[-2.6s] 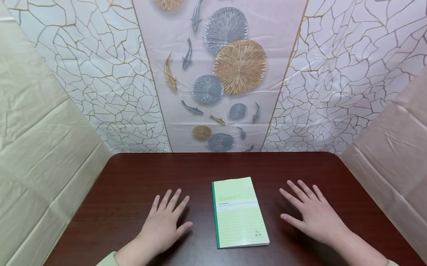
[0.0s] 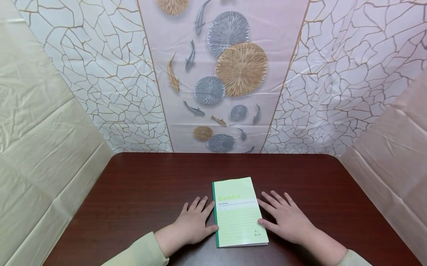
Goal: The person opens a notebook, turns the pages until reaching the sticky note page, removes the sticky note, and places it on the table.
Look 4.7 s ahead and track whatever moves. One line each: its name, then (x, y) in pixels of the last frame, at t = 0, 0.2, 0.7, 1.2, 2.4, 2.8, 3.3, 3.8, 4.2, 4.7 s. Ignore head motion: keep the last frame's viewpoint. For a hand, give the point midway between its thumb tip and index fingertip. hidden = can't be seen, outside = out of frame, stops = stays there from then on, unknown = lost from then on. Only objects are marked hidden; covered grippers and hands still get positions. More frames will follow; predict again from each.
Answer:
green-covered lined notebook: (239, 211) (239, 212) (239, 211) (238, 210) (233, 213) (232, 213) (230, 213) (223, 213) (217, 213) (215, 213)
right hand: (261, 209) (261, 209) (262, 205) (260, 198) (238, 191) (239, 193) (242, 206) (250, 214) (251, 216) (251, 217)

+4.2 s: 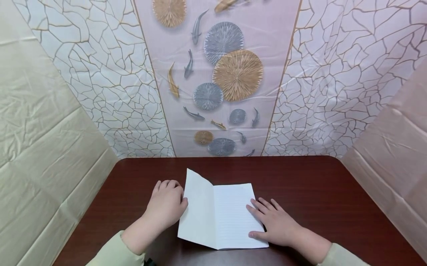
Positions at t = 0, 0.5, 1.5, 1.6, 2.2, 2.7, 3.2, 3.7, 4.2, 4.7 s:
left hand: (188, 199) (179, 206) (180, 213) (181, 212) (203, 213) (223, 221) (227, 224) unknown

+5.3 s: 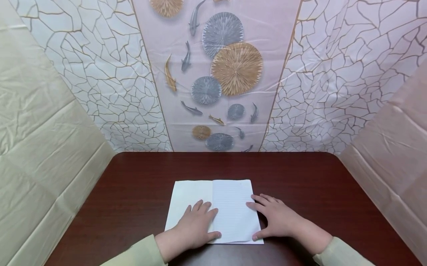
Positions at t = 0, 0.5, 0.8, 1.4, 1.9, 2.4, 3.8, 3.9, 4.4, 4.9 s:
left hand: (223, 221) (228, 231) (232, 230) (239, 230) (239, 228) (239, 228) (235, 223) (235, 220) (227, 207) (205, 206)
right hand: (252, 218) (252, 217) (252, 217) (251, 216) (251, 216) (252, 216) (259, 209) stops

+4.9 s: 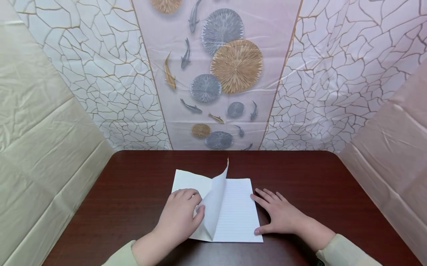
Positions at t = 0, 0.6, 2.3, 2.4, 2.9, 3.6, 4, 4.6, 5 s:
left hand: (205, 205) (187, 209) (172, 230) (172, 230) (182, 221) (218, 216) (222, 221) unknown

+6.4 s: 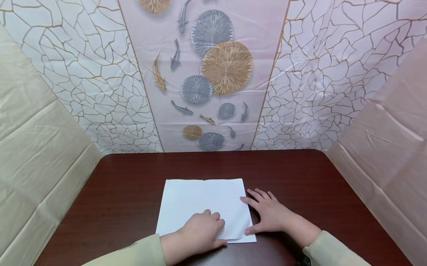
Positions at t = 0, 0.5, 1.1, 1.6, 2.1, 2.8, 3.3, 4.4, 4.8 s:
left hand: (226, 236) (225, 233) (224, 224) (218, 207) (207, 204) (192, 203) (176, 211) (161, 237) (161, 239)

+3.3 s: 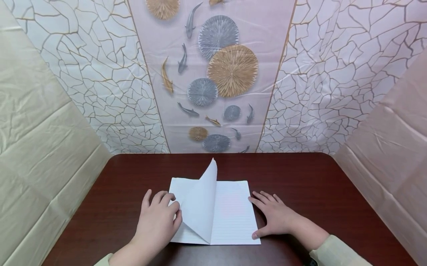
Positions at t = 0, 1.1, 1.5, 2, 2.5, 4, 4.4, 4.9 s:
left hand: (182, 210) (166, 236) (167, 238) (168, 234) (194, 221) unknown

